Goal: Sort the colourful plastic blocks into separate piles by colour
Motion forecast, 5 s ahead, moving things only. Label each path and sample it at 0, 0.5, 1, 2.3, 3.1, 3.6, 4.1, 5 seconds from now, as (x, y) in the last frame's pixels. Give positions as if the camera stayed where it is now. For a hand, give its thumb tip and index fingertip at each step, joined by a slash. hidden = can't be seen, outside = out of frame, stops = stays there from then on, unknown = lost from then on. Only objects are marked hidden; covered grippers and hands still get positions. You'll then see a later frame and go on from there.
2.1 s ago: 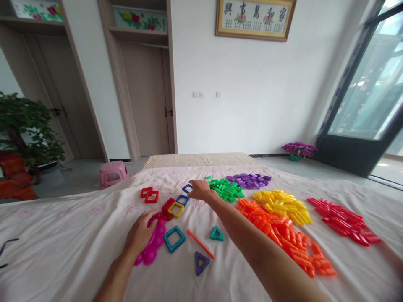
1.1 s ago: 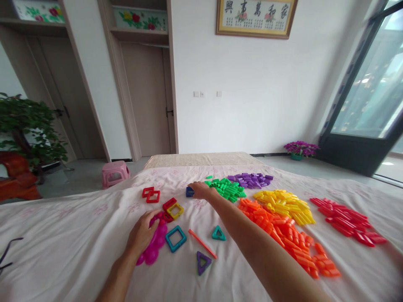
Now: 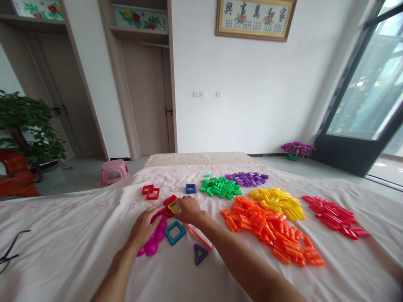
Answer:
yellow square magnetic tile: (174, 206) (178, 205) (175, 208) (183, 200) (202, 197) stops
yellow square magnetic tile: hidden hidden (163, 202) hidden (167, 208) (170, 211) (166, 205) hidden
solid red tile: (170, 200) (174, 201) (174, 205) hidden (170, 207) (174, 210) stops
red semicircle magnetic tile: hidden hidden hidden hidden (176, 204) (178, 206) (176, 216) (176, 216)
left hand: (159, 214)/(164, 207) (162, 215)/(168, 206) (165, 205)/(166, 197) unknown
right hand: (174, 215)/(178, 206) (181, 212)/(180, 206) (181, 203)/(176, 209) (180, 199)/(184, 204) (201, 202)/(195, 195) (178, 212)/(173, 201) (184, 207)/(180, 204) (171, 219)/(169, 205)

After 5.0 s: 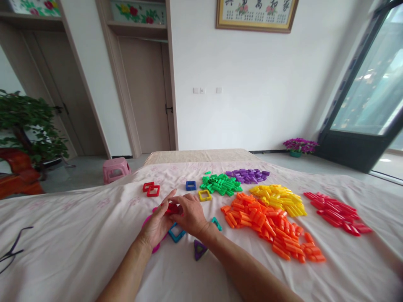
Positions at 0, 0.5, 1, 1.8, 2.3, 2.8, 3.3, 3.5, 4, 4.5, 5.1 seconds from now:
solid red tile: (173, 207) (189, 196) stops
red semicircle magnetic tile: hidden (186, 211) (186, 211) (186, 211) (186, 211) (186, 211) (186, 211) (186, 211) (185, 212) (193, 199) (188, 205)
pair of red square magnetic tiles: (151, 189) (151, 189) (151, 189) (152, 182) (176, 185) (197, 178) (191, 174) (192, 176) stops
left hand: (168, 199)/(174, 189) (142, 197)/(141, 195) unknown
right hand: (171, 216)/(169, 202) (193, 201)/(190, 193) (200, 198)/(192, 192) (202, 199)/(191, 196) (197, 192)/(192, 187) (196, 180)/(195, 180) (194, 174)/(195, 173) (195, 174)/(195, 174) (188, 210)/(182, 211) (190, 205)/(187, 198) (187, 200)/(187, 200)

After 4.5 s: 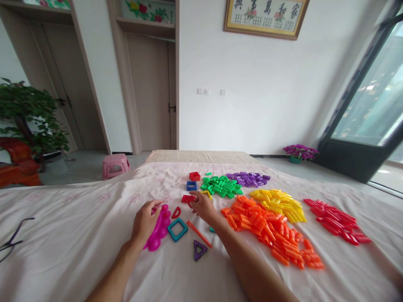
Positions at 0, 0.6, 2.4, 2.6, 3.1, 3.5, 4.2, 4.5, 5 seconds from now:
red semicircle magnetic tile: (176, 212) (177, 210) (200, 213) stops
red semicircle magnetic tile: (194, 200) (190, 205) (199, 211) stops
teal triangle magnetic tile: (212, 230) (212, 230) (212, 230) (215, 223) (212, 214) (213, 218) stops
orange plastic stick: (200, 234) (200, 234) (200, 234) (200, 234) (200, 234) (200, 234) (203, 227) (205, 228) (207, 228)
teal square magnetic tile: (177, 229) (177, 229) (177, 229) (177, 229) (177, 229) (177, 229) (177, 229) (176, 230) (186, 229)
right hand: (191, 205)/(188, 198) (189, 200)/(188, 200) (212, 225)/(209, 215) (216, 230)/(211, 223) (212, 213)/(209, 208) (215, 216)/(209, 211) (211, 231)/(204, 226) (190, 237)/(184, 231) (197, 240)/(194, 232)

